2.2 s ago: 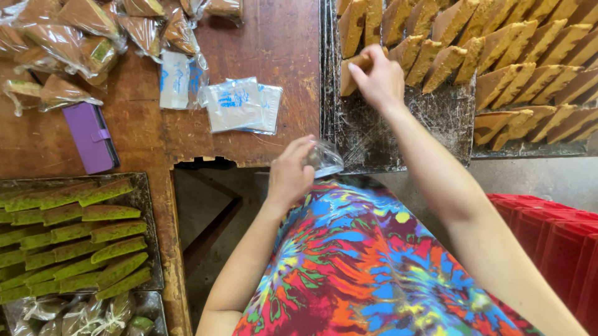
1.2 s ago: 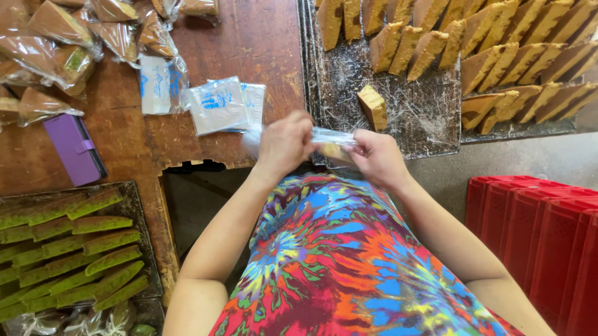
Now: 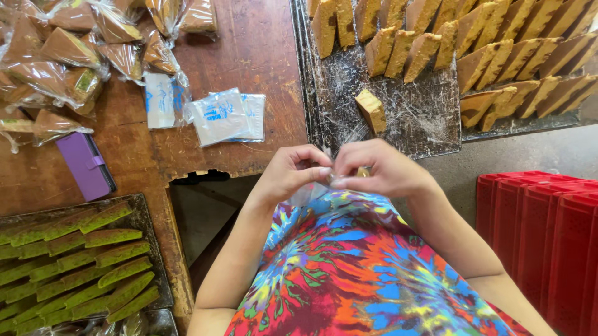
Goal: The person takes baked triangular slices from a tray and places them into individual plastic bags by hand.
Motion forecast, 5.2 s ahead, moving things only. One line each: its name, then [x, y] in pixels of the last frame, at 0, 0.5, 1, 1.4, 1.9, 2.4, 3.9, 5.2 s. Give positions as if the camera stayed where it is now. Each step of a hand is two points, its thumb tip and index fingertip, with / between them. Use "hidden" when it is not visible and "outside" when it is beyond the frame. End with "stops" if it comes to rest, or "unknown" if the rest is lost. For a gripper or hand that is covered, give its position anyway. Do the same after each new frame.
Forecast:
golden triangular cake slice: [361, 174] [323, 134] [323, 152] [323, 166] [323, 183] hidden hidden hidden
golden triangular cake slice: [371, 111] [371, 111] [371, 111] [371, 111] [371, 111] [371, 111] [371, 111] [357, 145]
clear plastic bag: [340, 175] [324, 138] [323, 159] [324, 156] [321, 180] hidden hidden hidden
clear plastic bag: hidden hidden hidden hidden hidden [301, 182] [332, 152] [358, 137]
bunch of clear plastic bags: [305, 194] [269, 162] [267, 162] [266, 161] [264, 161] [293, 187] [288, 160] [303, 149]
left hand: [323, 170]/[325, 167] [324, 149]/[322, 128] [325, 171]/[330, 123] [323, 152]/[321, 146] [307, 167]/[303, 167] [293, 153]/[289, 142] [316, 169]/[320, 169] [344, 146]/[354, 121]
right hand: [339, 183]/[340, 180] [331, 146]/[330, 149] [323, 163]/[324, 160] [329, 151]/[326, 146] [310, 156]/[313, 160] [299, 178]/[303, 172] [344, 144]/[340, 134] [367, 148]/[374, 136]

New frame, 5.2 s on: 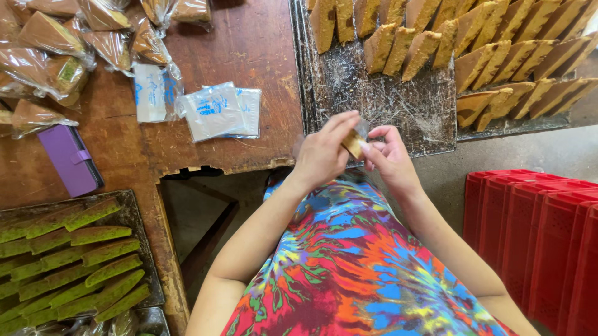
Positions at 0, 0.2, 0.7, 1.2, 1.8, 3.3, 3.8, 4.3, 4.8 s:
golden triangular cake slice: [354, 144] [354, 150] [354, 166] [342, 140] [367, 170] [226, 10] stops
golden triangular cake slice: [378, 48] [378, 48] [378, 48] [378, 48] [378, 48] [378, 48] [378, 48] [378, 48] [371, 74]
clear plastic bag: [355, 135] [351, 143] [349, 152] [341, 146] [352, 168] [225, 14] stops
clear plastic bag: hidden hidden hidden hidden hidden [295, 178] [355, 155] [322, 142] [284, 134]
bunch of clear plastic bags: [300, 147] [300, 157] [299, 181] [307, 186] [316, 190] [291, 185] hidden hidden hidden
left hand: [341, 144]/[351, 119] [344, 150]/[361, 126] [333, 164]/[344, 135] [335, 160]/[332, 165] [338, 165]/[340, 160] [282, 139]/[279, 125] [327, 162]/[324, 162] [308, 131]/[295, 142] [269, 152]/[271, 131]
right hand: [364, 147]/[371, 134] [353, 158]/[355, 153] [355, 138]/[353, 128] [361, 157]/[355, 157] [349, 179]/[349, 174] [302, 163]/[300, 163] [365, 128]/[366, 119] [343, 144]/[340, 132] [360, 50]/[375, 19]

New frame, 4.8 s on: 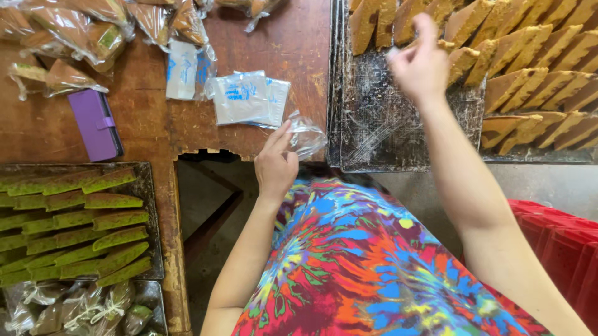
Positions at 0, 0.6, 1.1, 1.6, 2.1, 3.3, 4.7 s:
golden triangular cake slice: [402, 90] [386, 123] [379, 149] [355, 169] [392, 169] hidden hidden
clear plastic bag: [306, 136] [362, 150] [368, 135] [355, 165] [388, 167] [352, 155] hidden
bunch of clear plastic bags: hidden [326, 176] [307, 155] [278, 152] [337, 199] [288, 169] hidden
left hand: [288, 152]/[292, 132] [347, 149]/[358, 129] [360, 156]/[377, 122] [339, 169]/[333, 155] [357, 158]/[358, 164] [345, 155]/[346, 149] [336, 137]/[325, 119]
right hand: [391, 63]/[409, 35] [387, 140]/[401, 131] [364, 154]/[375, 138] [362, 162]/[385, 163] [381, 165]/[372, 168] [354, 153]/[348, 147] [330, 169]/[333, 164]

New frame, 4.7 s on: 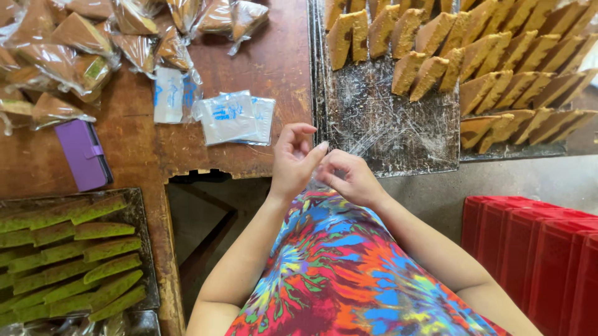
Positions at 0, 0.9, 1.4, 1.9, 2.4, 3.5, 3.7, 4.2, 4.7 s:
golden triangular cake slice: [407, 73] [407, 73] [407, 73] [407, 73] [407, 73] [403, 72] [402, 73] [363, 156] [347, 181]
clear plastic bag: hidden [367, 170] [334, 155] [339, 145] [333, 165] [323, 169] [344, 164] [363, 158] [345, 174]
bunch of clear plastic bags: hidden [279, 186] [260, 171] [244, 186] [259, 180] [267, 197] [275, 188] [282, 175] [294, 202]
left hand: [323, 147]/[312, 131] [344, 164]/[337, 172] [305, 144]/[297, 147] [298, 143]/[291, 149] [319, 150]/[311, 157] [305, 172]/[314, 152] [325, 171]/[336, 148] [354, 164]/[372, 134] [332, 179]/[329, 161]
right hand: [319, 179]/[322, 174] [370, 150]/[375, 138] [362, 137]/[361, 134] [347, 141]/[355, 127] [352, 165]/[350, 147] [401, 55]/[417, 44] [404, 84]/[413, 76] [362, 168]/[367, 147] [362, 165]/[375, 167]

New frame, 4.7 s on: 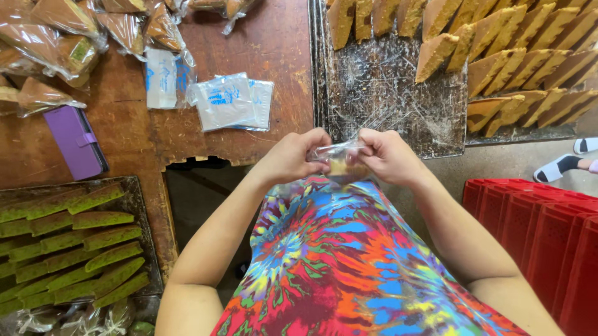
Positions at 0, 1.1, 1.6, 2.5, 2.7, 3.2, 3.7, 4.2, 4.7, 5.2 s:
golden triangular cake slice: [342, 167] [334, 165] [310, 136] [276, 95] hidden hidden hidden hidden hidden hidden
clear plastic bag: [340, 160] [336, 163] [319, 151] [283, 96] hidden hidden hidden hidden hidden hidden
clear plastic bag: hidden hidden hidden hidden hidden [284, 156] [344, 162] [323, 138] [344, 159] [326, 127]
bunch of clear plastic bags: [288, 189] [311, 187] [260, 140] [265, 185] [258, 163] [276, 164] hidden hidden hidden [254, 149]
left hand: [327, 165]/[323, 146] [326, 149]/[327, 152] [312, 147]/[316, 121] [278, 148]/[274, 141] [238, 118]/[250, 111] [259, 105]/[263, 101] [309, 158]/[310, 151] [331, 141]/[312, 149] [326, 161]/[327, 161] [319, 136]/[303, 144]
right hand: [358, 150]/[371, 152] [350, 161]/[346, 159] [316, 136]/[315, 137] [289, 91]/[294, 94] [269, 150]/[259, 129] [282, 150]/[284, 143] [334, 130]/[333, 127] [335, 132]/[331, 130] [331, 129]/[330, 134] [341, 128]/[339, 127]

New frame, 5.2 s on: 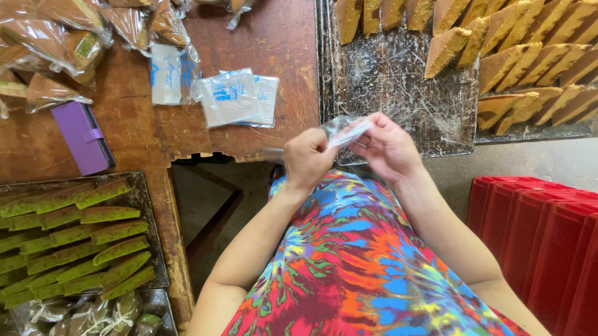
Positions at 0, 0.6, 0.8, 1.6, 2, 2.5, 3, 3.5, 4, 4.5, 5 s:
golden triangular cake slice: [446, 50] [442, 52] [441, 52] [358, 141] [361, 173] [355, 178] [311, 159] [301, 173] [293, 184] [248, 18] hidden
clear plastic bag: [345, 132] [316, 135] [330, 145] [366, 133] [357, 160] [353, 172] [311, 155] [312, 154] [286, 179] [237, 21] hidden
bunch of clear plastic bags: [273, 154] hidden hidden [298, 149] [303, 166] [310, 188] [281, 167] [254, 126] [240, 155] [223, 190] [215, 172]
left hand: [338, 141]/[322, 149] [298, 149]/[304, 126] [308, 153]/[318, 131] [356, 148]/[368, 111] [336, 167]/[339, 145] [345, 151]/[344, 160] [305, 138]/[306, 139] [305, 150]/[310, 134] [286, 179]/[279, 170] [206, 161]/[219, 150] [158, 149]/[189, 148]
right hand: [361, 133]/[358, 132] [415, 54]/[432, 34] [440, 44]/[461, 28] [361, 153]/[369, 135] [368, 150]/[382, 149] [364, 151]/[358, 153] [330, 158]/[326, 153] [309, 136]/[307, 139] [282, 162]/[282, 164] [246, 117]/[244, 99] [247, 164]/[248, 150]

